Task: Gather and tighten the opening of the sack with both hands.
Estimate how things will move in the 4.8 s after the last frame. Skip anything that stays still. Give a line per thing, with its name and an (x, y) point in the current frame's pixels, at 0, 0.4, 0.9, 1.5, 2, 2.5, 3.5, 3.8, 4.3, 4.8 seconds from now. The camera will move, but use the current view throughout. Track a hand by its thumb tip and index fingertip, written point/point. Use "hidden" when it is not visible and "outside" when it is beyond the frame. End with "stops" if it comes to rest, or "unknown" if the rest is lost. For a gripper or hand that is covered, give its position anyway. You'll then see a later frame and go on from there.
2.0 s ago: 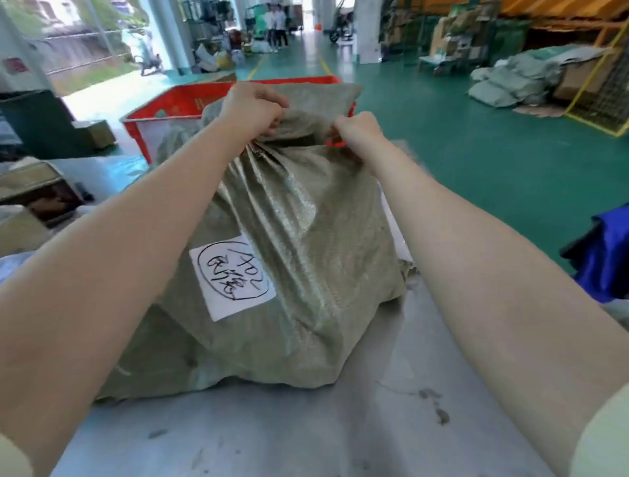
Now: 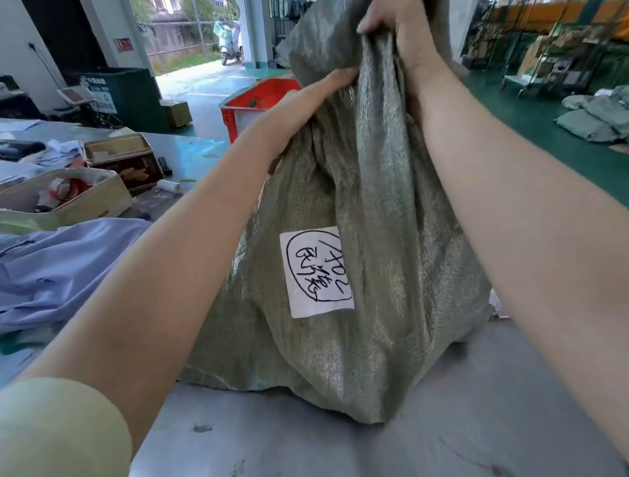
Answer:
gray-green woven sack: (354, 236) (352, 205) (348, 181) (357, 158) (356, 158) (351, 157) (344, 161) (336, 165) (338, 158) (305, 160)
left hand: (366, 72)/(337, 95) (334, 49)/(313, 27) outside outside outside outside outside outside outside outside

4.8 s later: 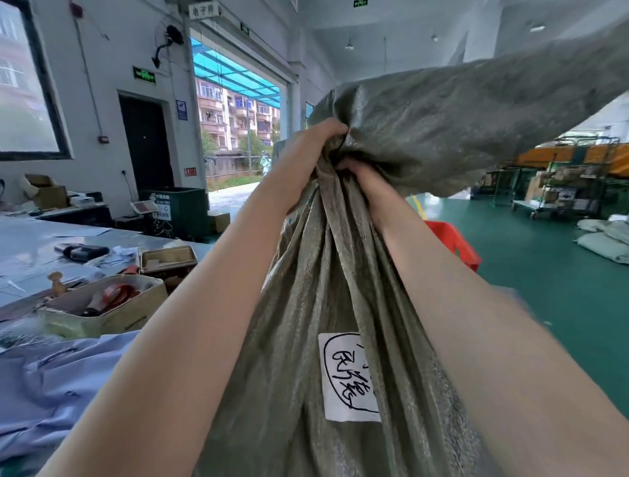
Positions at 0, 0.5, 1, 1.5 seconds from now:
gray-green woven sack: (339, 305) (348, 311) (352, 319) (350, 312)
left hand: (352, 130)/(348, 140) (323, 171)/(325, 202) (325, 147)/(342, 164) (333, 150)/(324, 146)
right hand: (333, 166)/(327, 167) (359, 172)/(361, 174) (339, 178)/(335, 187) (351, 172)/(347, 174)

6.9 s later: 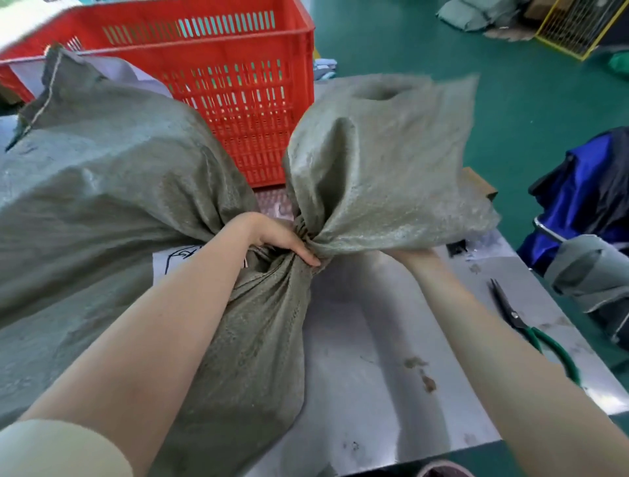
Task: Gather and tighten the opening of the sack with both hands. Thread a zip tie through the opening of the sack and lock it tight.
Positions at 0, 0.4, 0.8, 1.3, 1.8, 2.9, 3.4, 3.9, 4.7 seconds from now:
gray-green woven sack: (147, 231) (174, 231) (172, 235) (187, 243) (247, 257) (242, 266) (195, 258) (167, 255) (162, 245)
black zip tie: hidden hidden hidden hidden hidden hidden (411, 294) (387, 323) (383, 394)
left hand: (316, 271)/(315, 266) (322, 286)/(313, 267) (313, 298)/(295, 283) (435, 253)/(441, 258) (436, 251)/(438, 229) (429, 276)/(432, 265) (400, 300)/(408, 299) (357, 314)/(371, 228) (319, 246)/(300, 224)

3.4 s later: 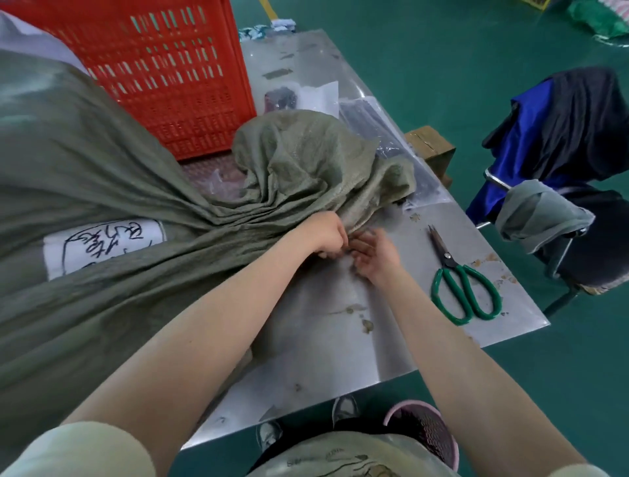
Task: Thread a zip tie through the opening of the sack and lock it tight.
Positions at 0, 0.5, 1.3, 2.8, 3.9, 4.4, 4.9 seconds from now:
gray-green woven sack: (113, 226) (78, 224) (80, 217) (73, 219) (47, 231) stops
black zip tie: (349, 246) (325, 275) (324, 340) (262, 204) (264, 230) (267, 232) (269, 238)
left hand: (336, 252)/(346, 250) (292, 268)/(301, 182) (249, 205)/(230, 184) (260, 191)/(238, 161) (231, 176)/(221, 141) (259, 165)/(265, 164) (275, 188)/(261, 200)
right hand: (365, 228)/(355, 237) (331, 252)/(327, 240) (292, 297)/(290, 313) (256, 213)/(247, 212) (270, 196)/(261, 195) (270, 196)/(265, 198) (270, 210)/(263, 210)

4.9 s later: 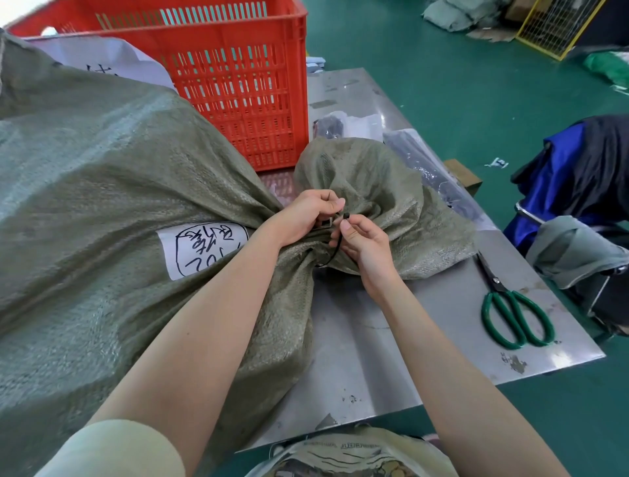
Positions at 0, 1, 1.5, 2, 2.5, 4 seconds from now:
black zip tie: (336, 249) (338, 255) (339, 251) (331, 252) (322, 244) (328, 273)
left hand: (343, 204)/(334, 213) (343, 215)/(348, 223) (345, 225)/(340, 227) (338, 228)/(339, 236) (325, 232)/(326, 238) (311, 235)/(312, 241)
right hand: (339, 223)/(336, 223) (339, 227)/(335, 233) (341, 228)/(337, 234) (346, 239)/(348, 252) (330, 240)/(332, 258) (323, 263)/(321, 277)

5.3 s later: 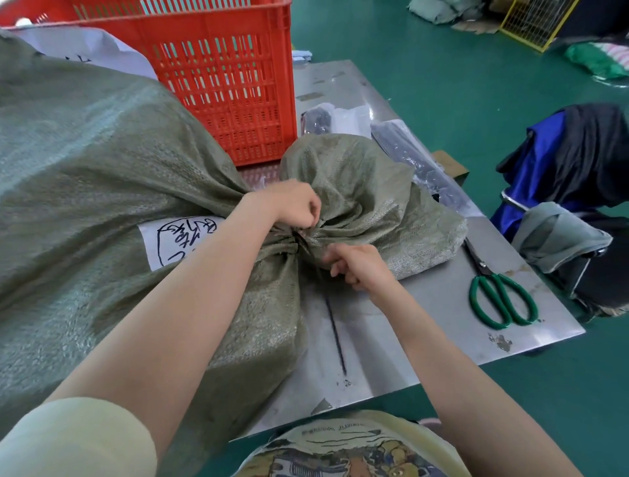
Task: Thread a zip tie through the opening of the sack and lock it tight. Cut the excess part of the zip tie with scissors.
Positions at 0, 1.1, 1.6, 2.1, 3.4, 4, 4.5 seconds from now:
black zip tie: (326, 300) (326, 300) (326, 300) (326, 300) (308, 168) (306, 165) (310, 152)
green-handled scissors: (491, 277) (497, 278) (469, 244) (372, 245) (357, 225) (353, 223) (358, 224)
left hand: (309, 216)/(319, 226) (478, 281)/(478, 290) (429, 237)/(431, 244) (287, 216)/(308, 227) (305, 214)/(296, 209) (305, 214)/(295, 211) (309, 206)/(304, 204)
right hand: (328, 248)/(324, 262) (496, 309)/(506, 295) (460, 265)/(464, 257) (368, 256)/(379, 247) (351, 237)/(362, 219) (349, 229)/(363, 218) (357, 228)/(364, 214)

